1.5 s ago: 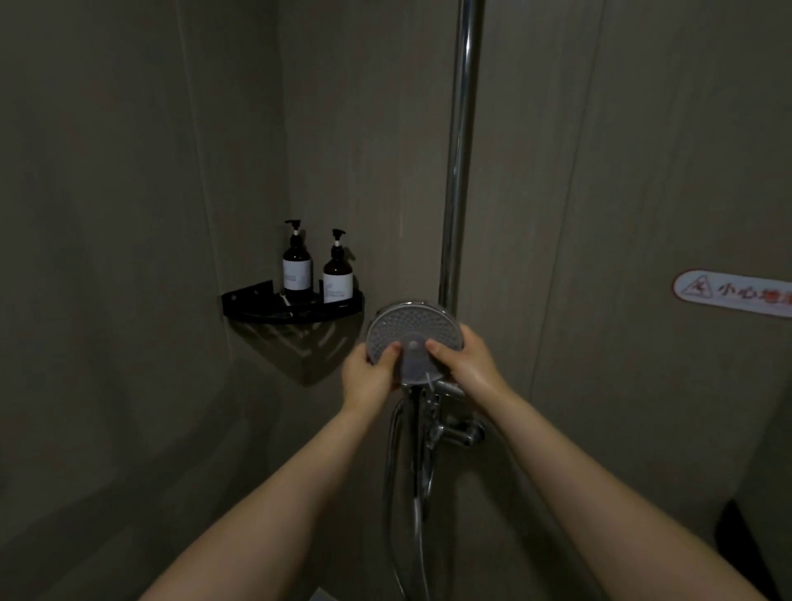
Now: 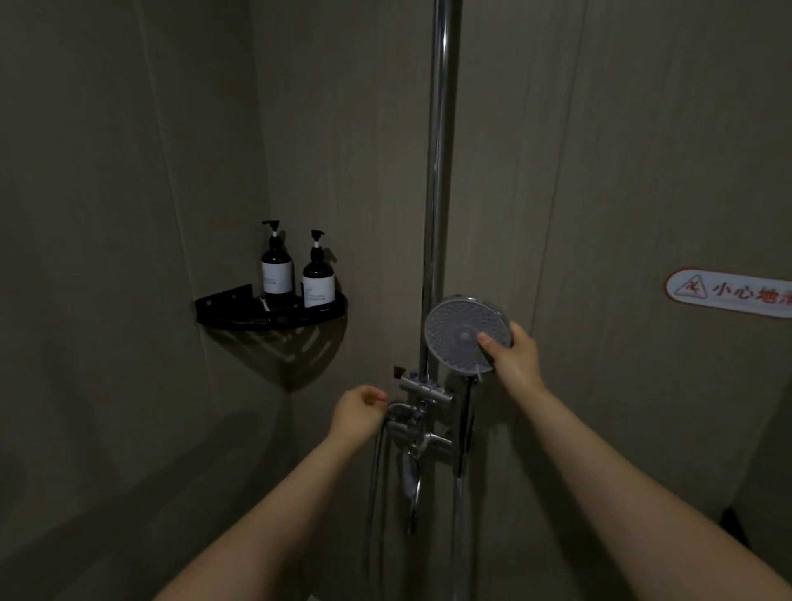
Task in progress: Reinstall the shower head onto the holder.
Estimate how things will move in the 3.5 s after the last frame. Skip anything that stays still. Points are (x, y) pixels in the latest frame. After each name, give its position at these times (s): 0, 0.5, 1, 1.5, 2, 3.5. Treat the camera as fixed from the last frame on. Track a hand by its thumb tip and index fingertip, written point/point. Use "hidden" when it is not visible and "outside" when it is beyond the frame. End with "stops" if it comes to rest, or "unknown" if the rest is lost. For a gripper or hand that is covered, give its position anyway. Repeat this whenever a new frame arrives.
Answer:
round chrome shower head with hose: (467, 336) (473, 299) (485, 269) (472, 273) (479, 272) (474, 293)
left hand: (382, 403)/(387, 400) (387, 398)/(377, 382) (419, 400)/(419, 382) (426, 369)/(427, 359) (424, 358)/(426, 346) (400, 334)/(403, 324)
right hand: (481, 335)/(486, 323) (485, 301)/(492, 289) (497, 273)/(508, 260) (483, 275)/(490, 261) (486, 278)/(493, 264) (487, 298)/(499, 301)

